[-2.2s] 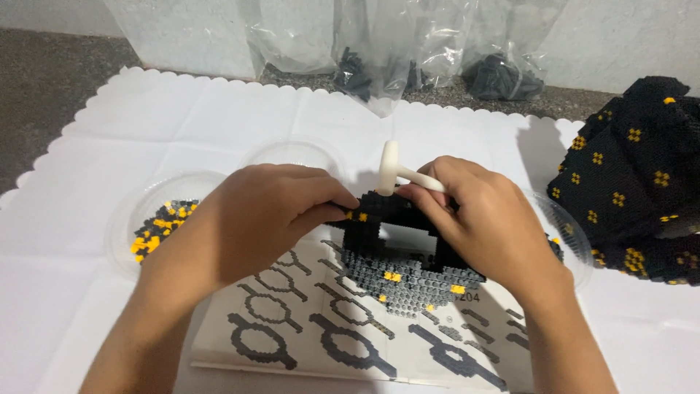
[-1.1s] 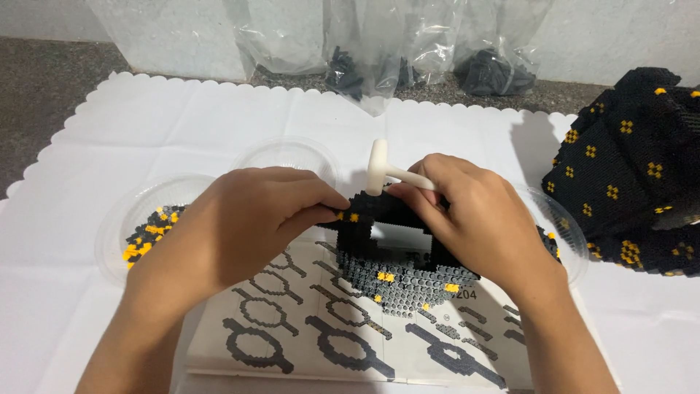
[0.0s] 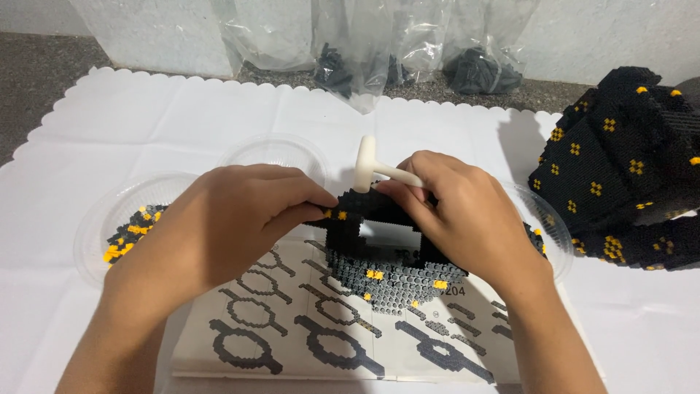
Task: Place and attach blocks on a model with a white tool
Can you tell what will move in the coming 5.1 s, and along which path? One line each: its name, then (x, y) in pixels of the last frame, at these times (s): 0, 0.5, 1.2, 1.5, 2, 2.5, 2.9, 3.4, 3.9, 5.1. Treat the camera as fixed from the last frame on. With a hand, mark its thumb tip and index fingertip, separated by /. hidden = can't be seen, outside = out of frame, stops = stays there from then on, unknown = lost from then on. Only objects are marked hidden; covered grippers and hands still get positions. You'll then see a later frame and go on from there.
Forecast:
small white mallet: (378, 169) (379, 169) (390, 173) (391, 173) (400, 176) (395, 175) (390, 174) (378, 181) (390, 178) (382, 224)
hollow black and yellow block model: (390, 250) (391, 249) (396, 260) (398, 260) (399, 261) (403, 262) (400, 262) (390, 264) (388, 261) (382, 273)
small black block: hidden hidden hidden (291, 261) (262, 239) (233, 217) (210, 199) (313, 225) (337, 221) (348, 238)
left hand: (316, 211)/(329, 207) (317, 212)/(330, 205) (325, 213)/(355, 203) (319, 209)/(342, 204) (296, 261)/(320, 249) (301, 247)/(302, 256) (198, 213)/(219, 201) (303, 221)/(310, 230) (330, 228)/(342, 213) (347, 256)/(341, 223)
right hand: (386, 185)/(424, 202) (385, 188)/(420, 201) (387, 207)/(432, 219) (386, 209)/(436, 216) (386, 215)/(426, 221) (386, 211)/(438, 217) (385, 208)/(425, 219) (383, 201)/(420, 213) (388, 211)/(404, 207) (387, 231)/(417, 247)

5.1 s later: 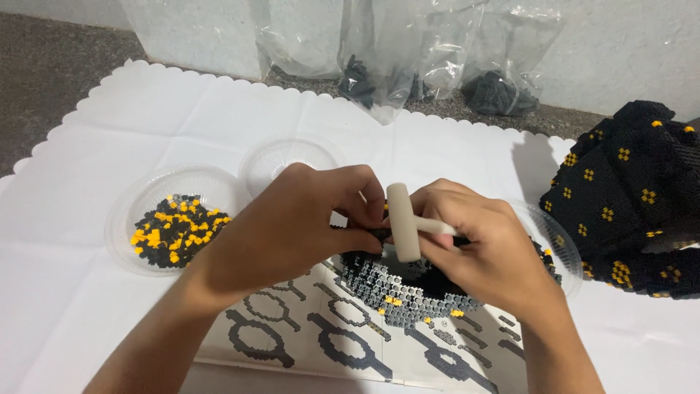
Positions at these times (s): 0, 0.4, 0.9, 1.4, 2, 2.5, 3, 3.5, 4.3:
small white mallet: (413, 223) (420, 215) (423, 221) (430, 222) (431, 223) stops
left hand: (379, 250)/(377, 219) (353, 256)/(374, 222) (368, 244)/(389, 237) (379, 243)/(388, 240) (375, 242)/(376, 246) (374, 239)/(376, 246) (366, 242)/(385, 232) (377, 237)/(388, 231) (374, 227)/(385, 234)
right hand: (416, 230)/(446, 246) (395, 242)/(405, 236) (405, 225)/(391, 240) (405, 232)/(396, 235) (408, 230)/(395, 236) (408, 230)/(396, 234) (410, 229)/(396, 235) (412, 224)/(396, 233) (408, 229)/(398, 230)

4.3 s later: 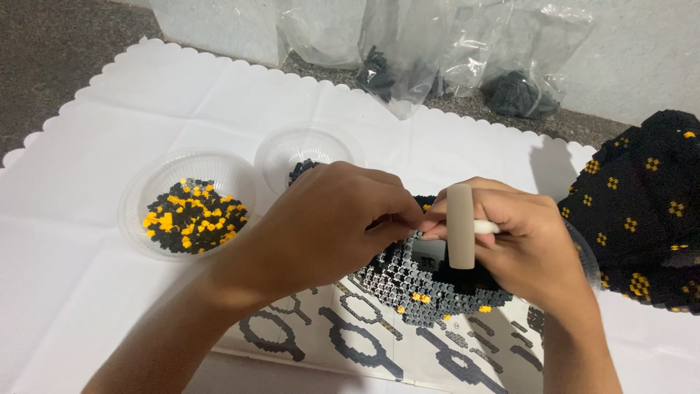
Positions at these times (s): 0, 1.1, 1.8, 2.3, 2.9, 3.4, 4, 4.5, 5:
small white mallet: (466, 227) (474, 226) (473, 229) (465, 231) (569, 132) (437, 150) (456, 143) (475, 205) (432, 208)
hollow black and yellow block model: (436, 268) (439, 268) (440, 268) (439, 269) (437, 258) (425, 240) (422, 240) (429, 299) (427, 301)
left hand: (406, 223)/(417, 230) (410, 230)/(421, 233) (414, 231)/(424, 235) (406, 229)/(418, 235) (392, 235)/(403, 213) (383, 219)/(393, 189) (386, 213)/(391, 186) (374, 268)/(382, 246) (374, 274)/(385, 244)
right hand: (439, 227)/(428, 228) (439, 231)/(432, 232) (435, 235)/(432, 233) (444, 224)/(429, 234) (533, 167)/(501, 172) (474, 181)/(466, 165) (485, 171)/(472, 161) (509, 233)/(490, 213) (475, 235)/(454, 209)

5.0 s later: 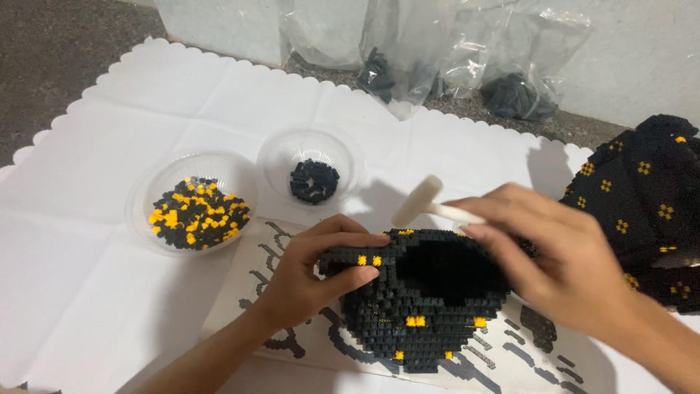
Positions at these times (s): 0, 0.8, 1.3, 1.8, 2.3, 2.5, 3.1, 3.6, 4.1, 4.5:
small white mallet: (431, 207) (416, 235) (454, 218) (425, 227) (432, 238) (423, 247) (500, 235) (542, 234) (545, 242) (554, 263)
left hand: (374, 270)/(385, 242) (376, 274)/(388, 239) (376, 271)/(388, 237) (378, 274)/(391, 243) (375, 287)/(389, 241) (365, 292)/(378, 250) (313, 227)/(318, 198) (322, 244)/(330, 220) (319, 238)/(328, 221) (310, 247)/(323, 234)
right hand: (472, 234)/(452, 208) (474, 269)/(450, 220) (498, 255)/(484, 213) (477, 264)/(451, 220) (496, 275)/(464, 227) (486, 280)/(452, 234) (498, 269)/(520, 263) (496, 264)/(522, 266) (496, 257)/(483, 238) (502, 267)/(517, 288)

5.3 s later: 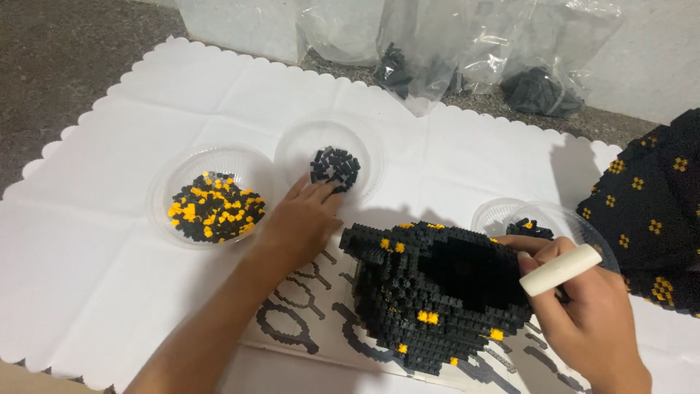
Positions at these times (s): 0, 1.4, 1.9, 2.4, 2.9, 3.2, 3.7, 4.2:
small white mallet: (560, 270) (564, 270) (566, 278) (567, 310) (585, 302) (580, 306) (578, 312) (570, 313)
small black block: hidden (323, 174) (319, 178) (364, 214) (407, 246) (408, 245) (421, 244) (424, 234)
left hand: (338, 227)/(342, 201) (325, 185)/(320, 168) (316, 181)/(311, 134) (363, 221)/(383, 214) (392, 245)/(414, 255) (395, 246)/(415, 254) (410, 249)/(421, 252) (419, 242)/(435, 242)
right hand: (526, 264)/(535, 287) (527, 262)/(540, 288) (526, 262)/(541, 289) (528, 276)/(540, 299) (530, 270)/(549, 303) (528, 272)/(545, 305) (523, 274)/(545, 307) (520, 277)/(550, 310)

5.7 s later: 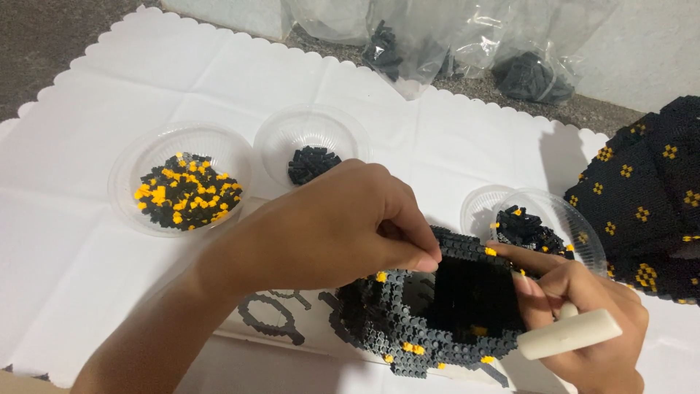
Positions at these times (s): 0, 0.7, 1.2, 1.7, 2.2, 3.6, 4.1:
small white mallet: (569, 333) (573, 338) (571, 337) (570, 335) (561, 330) (473, 202) (448, 222)
left hand: (432, 264)/(435, 268) (435, 262)/(435, 266) (434, 260)/(434, 266) (435, 259)/(433, 267) (432, 259)/(435, 261) (407, 238)/(404, 234) (407, 241)/(404, 237)
right hand: (522, 278)/(547, 311) (532, 283)/(542, 309) (531, 281)/(540, 309) (533, 277)/(547, 308) (530, 280)/(542, 305) (515, 251)/(501, 201) (496, 265)/(471, 209)

